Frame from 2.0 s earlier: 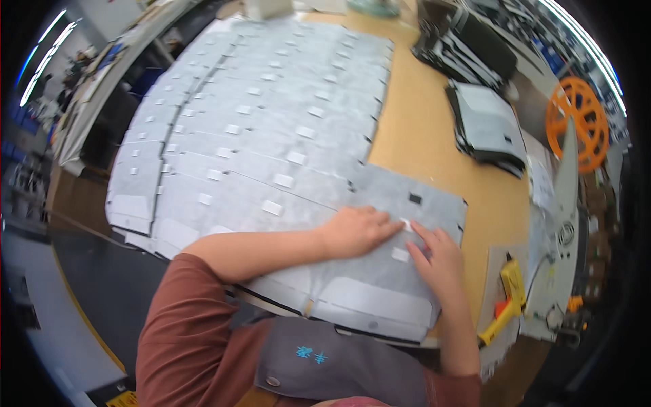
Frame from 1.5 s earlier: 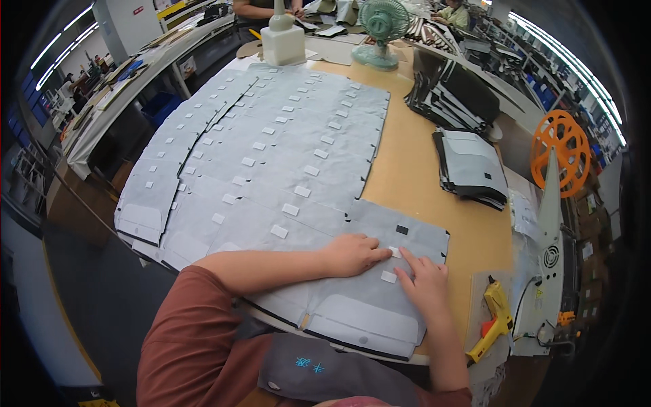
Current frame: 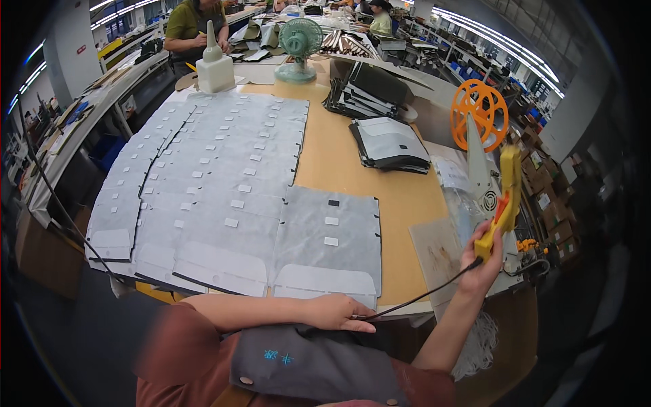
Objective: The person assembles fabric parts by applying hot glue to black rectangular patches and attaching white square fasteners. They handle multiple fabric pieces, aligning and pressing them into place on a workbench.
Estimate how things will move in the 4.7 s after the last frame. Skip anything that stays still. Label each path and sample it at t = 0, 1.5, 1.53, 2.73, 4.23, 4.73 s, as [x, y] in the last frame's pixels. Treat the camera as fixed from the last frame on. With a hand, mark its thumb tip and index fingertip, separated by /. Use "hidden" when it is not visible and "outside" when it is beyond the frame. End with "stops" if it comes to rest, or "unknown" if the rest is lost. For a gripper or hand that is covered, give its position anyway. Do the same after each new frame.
yellow hot glue gun: [507, 198] [375, 197] [374, 197] [372, 202] [376, 204] [370, 200]
left hand: [371, 330]/[371, 318] [304, 234]/[309, 216] stops
right hand: [500, 230]/[495, 216] [385, 230]/[382, 218] [384, 231]/[381, 218] [385, 236]/[382, 221] [391, 232]/[386, 231] [385, 230]/[381, 224]

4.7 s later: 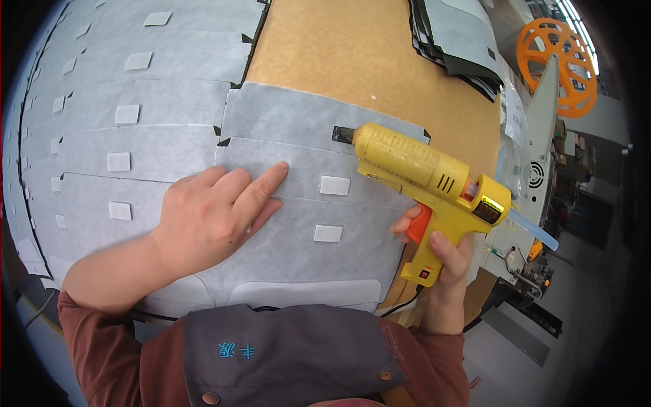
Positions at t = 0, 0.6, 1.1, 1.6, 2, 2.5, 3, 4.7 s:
yellow hot glue gun: [441, 194] [445, 204] [448, 207] [445, 196] [449, 200] [448, 203] [443, 199] [444, 206]

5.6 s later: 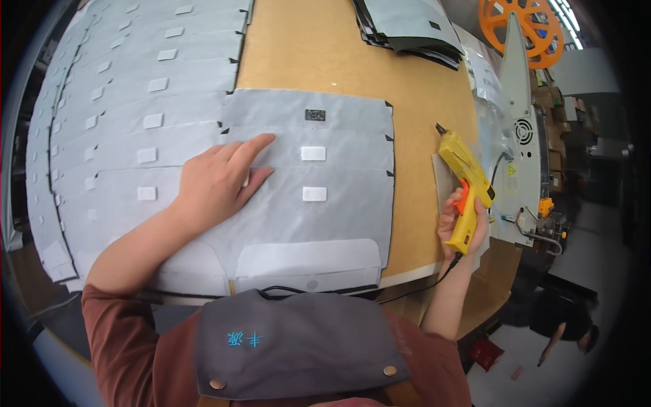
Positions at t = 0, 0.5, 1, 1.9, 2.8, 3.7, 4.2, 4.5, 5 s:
white rectangular fastener: hidden hidden hidden [313, 265] [323, 120] [317, 114] stops
bunch of white fasteners: hidden [259, 248] [302, 290] [296, 273] hidden hidden hidden hidden hidden
left hand: [266, 171]/[271, 139] [241, 189]/[310, 222] [296, 267]/[336, 232] [321, 283]/[309, 273] [278, 169]/[294, 173] [291, 128]/[308, 115] [288, 132]/[310, 119] [288, 132]/[310, 117] [287, 129]/[310, 112]
right hand: [481, 198]/[461, 186] [466, 211]/[465, 218] [328, 283]/[334, 275] [328, 284]/[325, 267] [335, 125]/[344, 127] [324, 110]/[331, 111] [346, 142]/[328, 125] [349, 141]/[328, 118] [352, 144]/[327, 118]

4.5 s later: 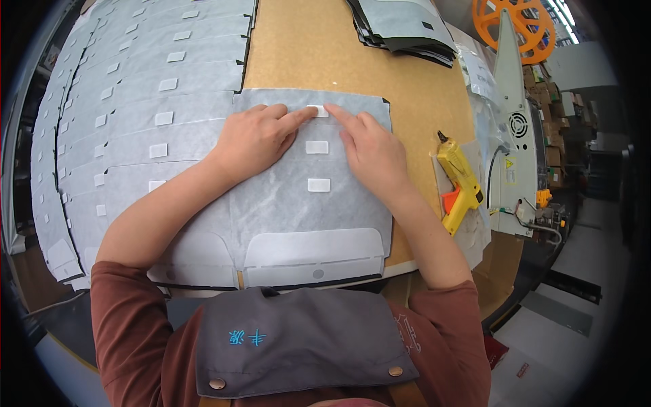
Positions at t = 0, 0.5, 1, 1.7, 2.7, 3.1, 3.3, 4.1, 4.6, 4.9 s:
set of overlapping gray fabric panels with white fasteners: [313, 189] [313, 189] [313, 189] [313, 189] [235, 196] [120, 71] [94, 57] [88, 50] stops
white rectangular fastener: [318, 111] [318, 110] [319, 109] [319, 107] [212, 10] outside hidden hidden hidden hidden
gray fabric panel with black patch: [406, 17] [406, 17] [406, 17] [406, 17] [406, 17] [406, 17] [406, 17] [406, 17] [399, 14] outside
left hand: [292, 128]/[312, 113] [291, 126]/[312, 109] [229, 134]/[260, 129] [198, 216]/[212, 207] [206, 157]/[193, 157] [97, 32]/[95, 29] [72, 46]/[70, 45] [118, 36]/[131, 34] [197, 236]/[212, 227] [206, 260]/[223, 252]
right hand: [350, 136]/[329, 115] [352, 138]/[328, 114] [294, 65]/[283, 42] [320, 97]/[334, 75] [347, 111]/[345, 74] [324, 161]/[316, 134] [323, 163]/[316, 137] [339, 125]/[343, 96] [379, 47]/[385, 18] [411, 7]/[409, 0]

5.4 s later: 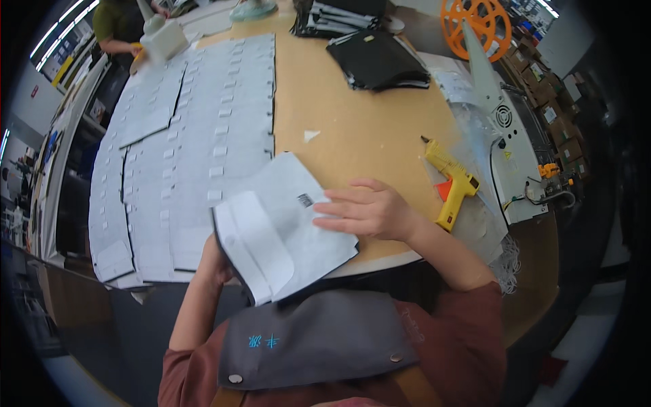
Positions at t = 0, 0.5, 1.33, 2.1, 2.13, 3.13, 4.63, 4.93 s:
gray fabric panel with black patch: [283, 228] [294, 214] [330, 161] stops
gray fabric panel with black patch: [377, 59] [377, 59] [367, 55] [315, 140] [320, 146] [324, 216] [323, 200] [323, 200]
gray fabric panel with black patch: hidden hidden hidden [374, 58] [374, 58] [374, 58] [316, 13] [293, 210]
left hand: [229, 218]/[247, 224] [223, 195]/[253, 212] [306, 242]/[321, 261] [266, 221]/[285, 235] [267, 220]/[282, 237] [269, 204]/[256, 208] [236, 188]/[253, 208] [221, 198]/[255, 203]
right hand: [345, 216]/[323, 218] [336, 180]/[312, 179] [374, 77]/[370, 66] [418, 111]/[396, 105] [418, 130]/[400, 119] [379, 257]/[382, 269] [353, 9]/[346, 3] [383, 126]/[371, 127]

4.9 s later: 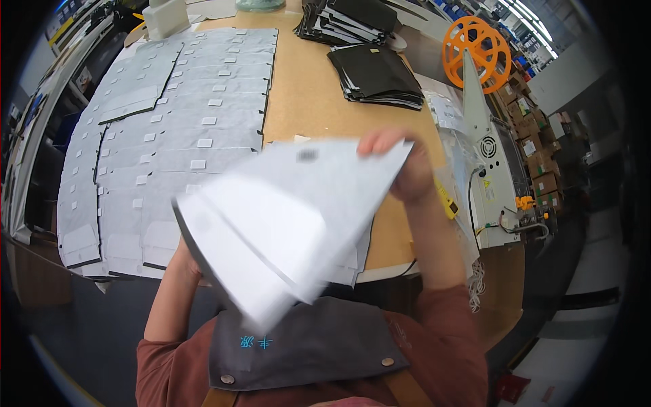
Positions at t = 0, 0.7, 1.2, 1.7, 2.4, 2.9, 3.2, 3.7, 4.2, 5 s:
yellow hot glue gun: [447, 201] [447, 201] [447, 201] [447, 201] [447, 201] [447, 201] [447, 201] [447, 201] [441, 203] [400, 210]
gray fabric panel with black patch: [321, 171] [321, 171] [321, 171] [322, 167] [322, 171] [316, 149] stops
gray fabric panel with black patch: [318, 213] [318, 213] [318, 213] [315, 198] [316, 198] [317, 173] stops
gray fabric panel with black patch: [285, 219] [299, 249] [298, 248] [296, 239] [298, 245] [313, 224] [314, 225] stops
left hand: [205, 193]/[239, 204] [243, 238]/[239, 244] [240, 245]/[228, 242] [278, 153]/[275, 139] [274, 162]/[269, 159] [269, 172]/[256, 156] [258, 170]/[249, 148] [254, 253]/[261, 264] [271, 267]/[274, 268] [295, 245]/[299, 235]
right hand: [393, 150]/[382, 149] [360, 246]/[372, 217] [357, 239]/[367, 205] [351, 171]/[365, 153] [357, 184]/[373, 160] [359, 172]/[360, 147] [364, 177]/[369, 157] [438, 235]/[444, 239] [428, 215]/[432, 213] [420, 259]/[419, 219]

